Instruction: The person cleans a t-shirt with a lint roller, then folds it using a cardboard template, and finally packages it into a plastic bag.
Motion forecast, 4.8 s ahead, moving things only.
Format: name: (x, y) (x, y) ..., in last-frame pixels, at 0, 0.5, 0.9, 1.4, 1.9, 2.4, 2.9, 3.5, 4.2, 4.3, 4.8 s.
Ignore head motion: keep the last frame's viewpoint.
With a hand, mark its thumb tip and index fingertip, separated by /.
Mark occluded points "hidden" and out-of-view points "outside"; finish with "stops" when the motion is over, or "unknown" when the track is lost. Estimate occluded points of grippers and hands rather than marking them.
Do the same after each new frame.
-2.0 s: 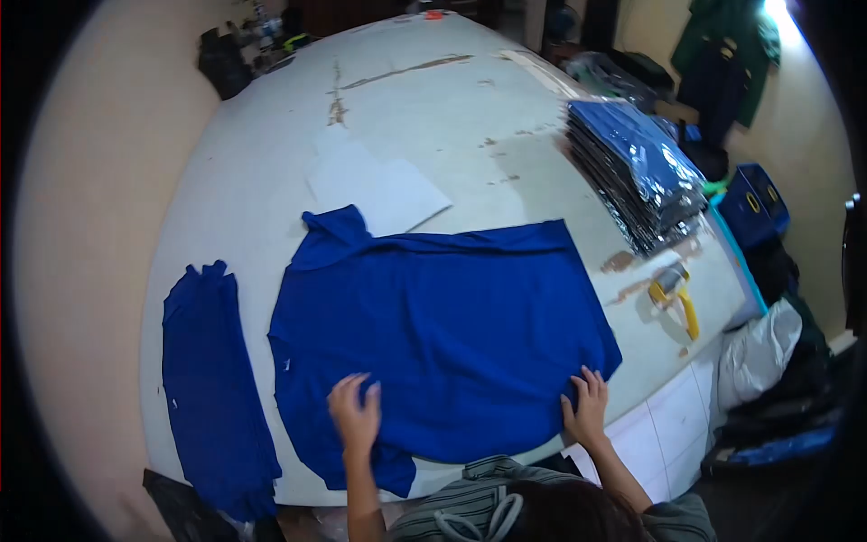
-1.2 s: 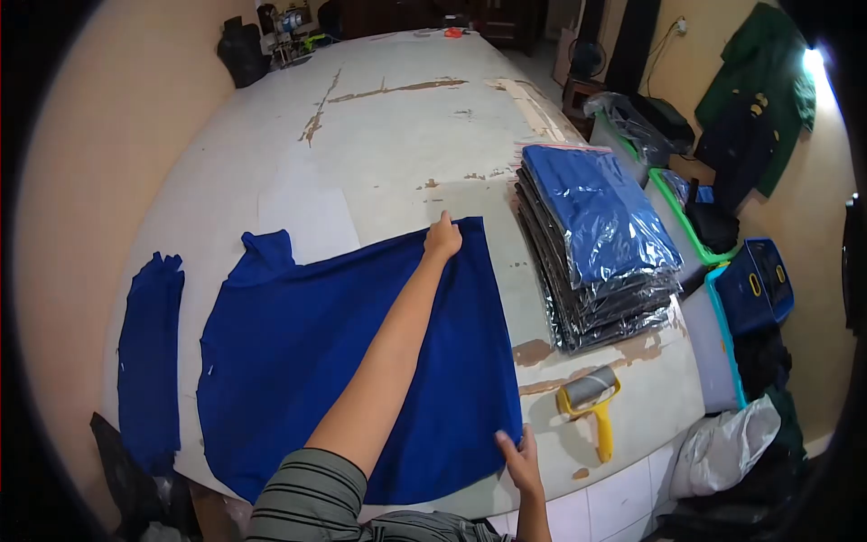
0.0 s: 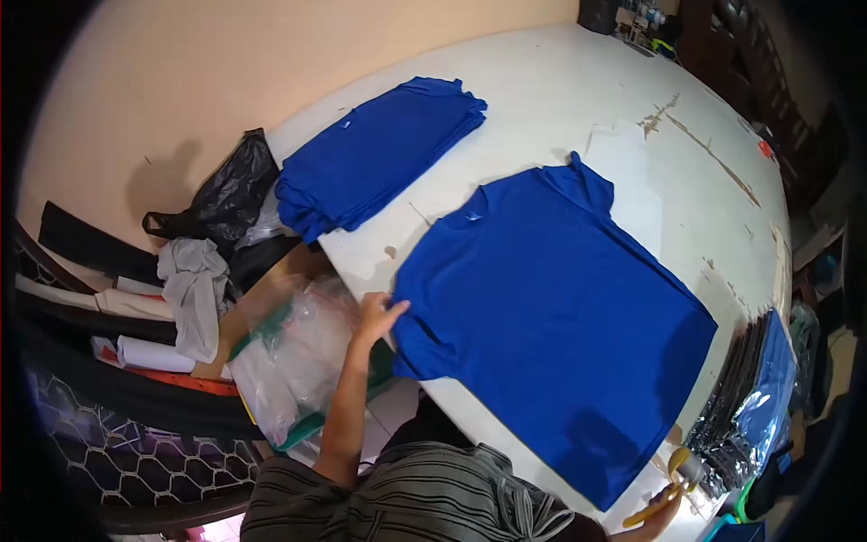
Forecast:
blue t-shirt: (555, 318) (517, 296) (511, 287) (550, 308) (557, 325) (550, 330) stops
yellow lint roller: (676, 482) (454, 269) (441, 257) (463, 273) (620, 457) (522, 382) (552, 426) (597, 459) (675, 361) (652, 407) (561, 481)
left hand: (404, 305)/(392, 301) (369, 329)/(369, 326) (341, 319)/(340, 325) (367, 326)/(365, 327) (407, 315)/(404, 312) (448, 342)/(441, 319) unknown
right hand: (678, 478)/(669, 488) (438, 251)/(450, 274) (425, 244)/(438, 263) (454, 261)/(467, 284) (625, 452)/(626, 476) (537, 391)/(544, 412) (570, 431)/(570, 454) (623, 458)/(604, 462) (689, 352)/(676, 362) (669, 397)/(654, 408) (585, 479)/(564, 490)

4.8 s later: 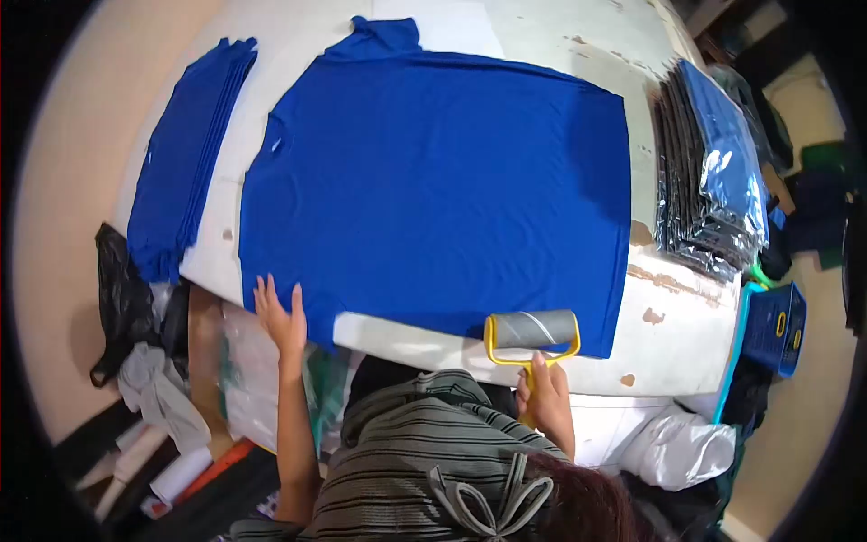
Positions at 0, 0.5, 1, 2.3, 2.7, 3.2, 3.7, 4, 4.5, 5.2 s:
yellow lint roller: (531, 352) (518, 222) (539, 96) (458, 105) (455, 110) (392, 310) (327, 223) (409, 66) (346, 256) (292, 136)
left hand: (294, 288)/(269, 276) (250, 275)/(230, 269) (247, 271)/(228, 265) (230, 261)/(216, 253) (234, 262)/(220, 253) (235, 262)/(223, 255) (234, 259)/(224, 254) (236, 262)/(226, 257) (234, 262)/(225, 257) (235, 271)/(226, 262)
right hand: (542, 350)/(527, 373) (535, 213)/(521, 239) (548, 81)/(540, 99) (467, 94)/(460, 115) (465, 100)/(457, 121) (405, 314)/(392, 332) (336, 228)/(328, 248) (418, 57)/(408, 72) (356, 257)/(350, 287) (300, 135)/(301, 158)

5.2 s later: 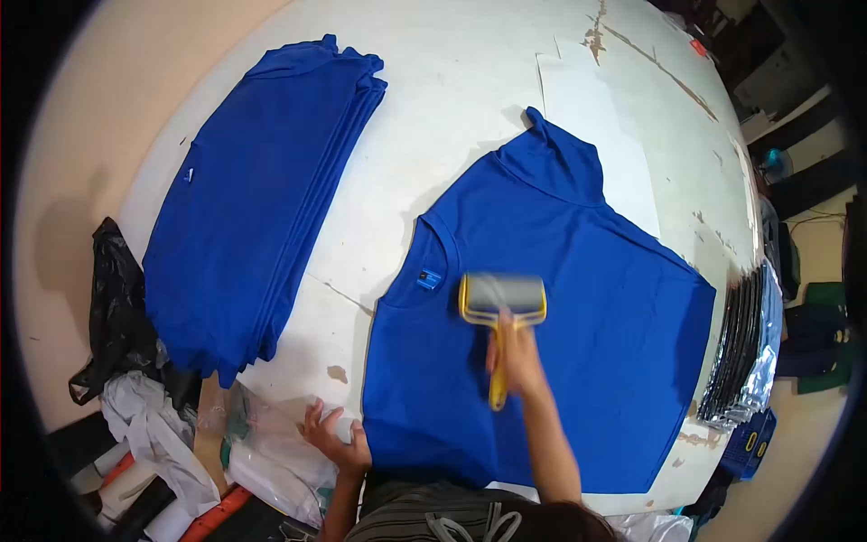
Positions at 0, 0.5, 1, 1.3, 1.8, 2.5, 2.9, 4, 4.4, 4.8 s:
blue t-shirt: (555, 339) (555, 339) (555, 339) (555, 339) (553, 322) (558, 343) (549, 537) (535, 334) stops
yellow lint roller: (503, 318) (503, 347) (636, 474) (691, 473) (691, 459) stops
left hand: (354, 426)/(341, 413) (355, 427)/(341, 415) (354, 429)/(344, 422) (341, 431)/(323, 430) (402, 466)/(372, 457) (416, 502)/(409, 484) unknown
right hand: (505, 313)/(493, 336) (507, 342)/(496, 371) (641, 479)/(624, 484) (699, 471)/(686, 476) (701, 459)/(686, 463) (659, 482)/(660, 473) (737, 537)/(744, 521) (640, 459)/(656, 448) (644, 465)/(660, 454) (671, 476)/(683, 483)

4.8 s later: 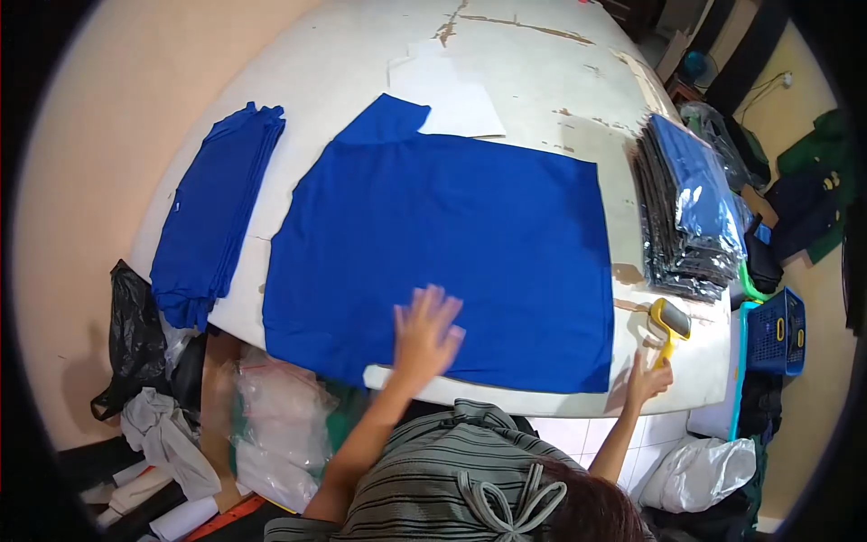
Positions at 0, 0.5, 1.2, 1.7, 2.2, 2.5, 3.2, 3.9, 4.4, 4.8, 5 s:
yellow lint roller: (668, 329) (675, 322) (577, 394) (573, 192) (576, 244) (569, 400) (522, 392) (535, 224) (535, 169) (488, 392) (443, 381)
left hand: (459, 332)/(455, 302) (586, 417)/(609, 381) (291, 348)/(273, 341) (306, 345)/(292, 338) (305, 348)/(292, 337) (306, 348)/(292, 339) (263, 310)/(253, 298) (263, 310)/(256, 307) (265, 302)/(257, 299) (266, 309)/(258, 303) (266, 310)/(258, 303)
right hand: (642, 355)/(667, 362) (669, 346)/(680, 345) (567, 427)/(580, 413) (570, 205)/(580, 199) (575, 263)/(584, 255) (561, 429)/(572, 421) (513, 425)/(527, 415) (533, 242)/(543, 240) (533, 180)/(546, 176) (469, 427)/(485, 421) (430, 421)/(448, 413)

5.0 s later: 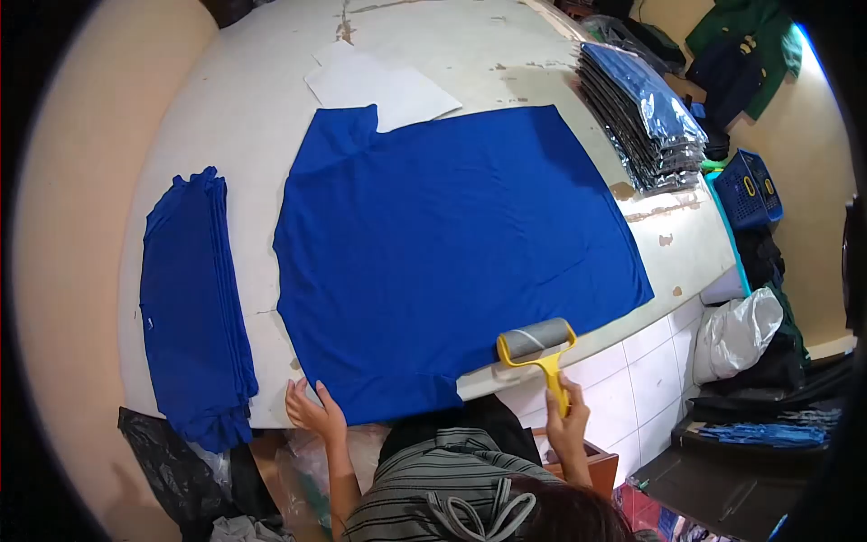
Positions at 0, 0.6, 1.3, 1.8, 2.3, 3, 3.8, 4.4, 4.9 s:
yellow lint roller: (542, 354) (455, 118) (538, 367) (423, 262) (398, 211) (356, 329) (445, 291) (477, 345) (408, 145)
left hand: (316, 384)/(302, 381) (313, 381)/(297, 381) (316, 384)/(298, 382) (311, 382)/(295, 379) (311, 382)/(294, 382) (305, 390)/(288, 385) (312, 385)/(298, 381) (308, 387)/(304, 385) (315, 389)/(285, 385)
right hand: (552, 394)/(561, 378) (452, 121)/(462, 114) (537, 409)/(548, 390) (424, 289)/(428, 269) (394, 233)/(396, 213) (367, 329)/(351, 317) (455, 319)/(450, 294) (488, 387)/(491, 360) (403, 159)/(412, 140)

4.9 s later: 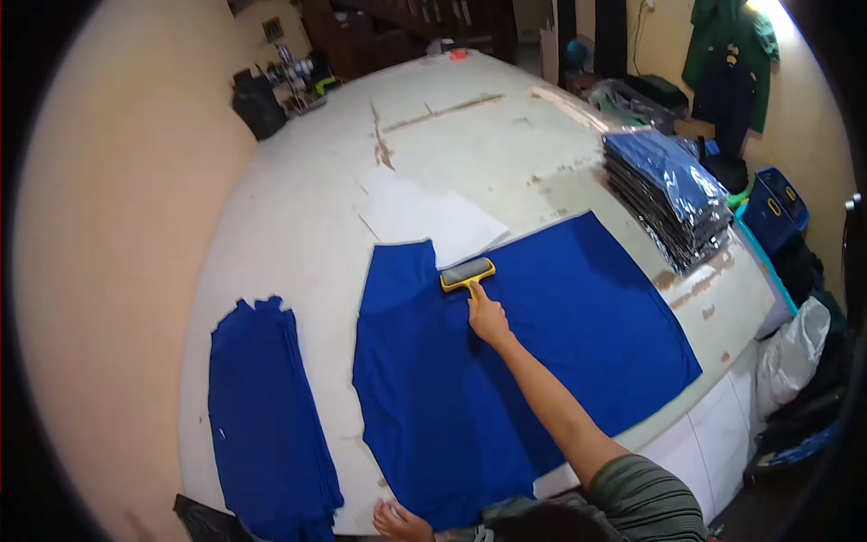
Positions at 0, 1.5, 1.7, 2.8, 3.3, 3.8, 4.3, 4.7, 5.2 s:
blue t-shirt: (515, 359) (531, 364) (537, 357) (548, 387) stops
yellow lint roller: (469, 280) (696, 296) stops
white cardboard folding template: (431, 220) (431, 220) (431, 220) (431, 212) (473, 153) (460, 407) (456, 406) (447, 406) (443, 400)
left hand: (401, 502)/(373, 500) (407, 511)/(390, 525) (423, 518)/(410, 529) (472, 478)/(445, 490) (472, 480)/(447, 489) (464, 507)/(449, 507) (369, 484)/(350, 488) (353, 452)/(352, 452) (366, 466)/(365, 469)
right hand: (470, 302)/(475, 282) (712, 317)/(718, 311) (693, 361)/(701, 360) (476, 237)/(492, 214) (550, 124)/(542, 108) (568, 320)/(559, 309) (550, 316)/(561, 298) (569, 401)/(578, 391) (568, 382)/(576, 368)

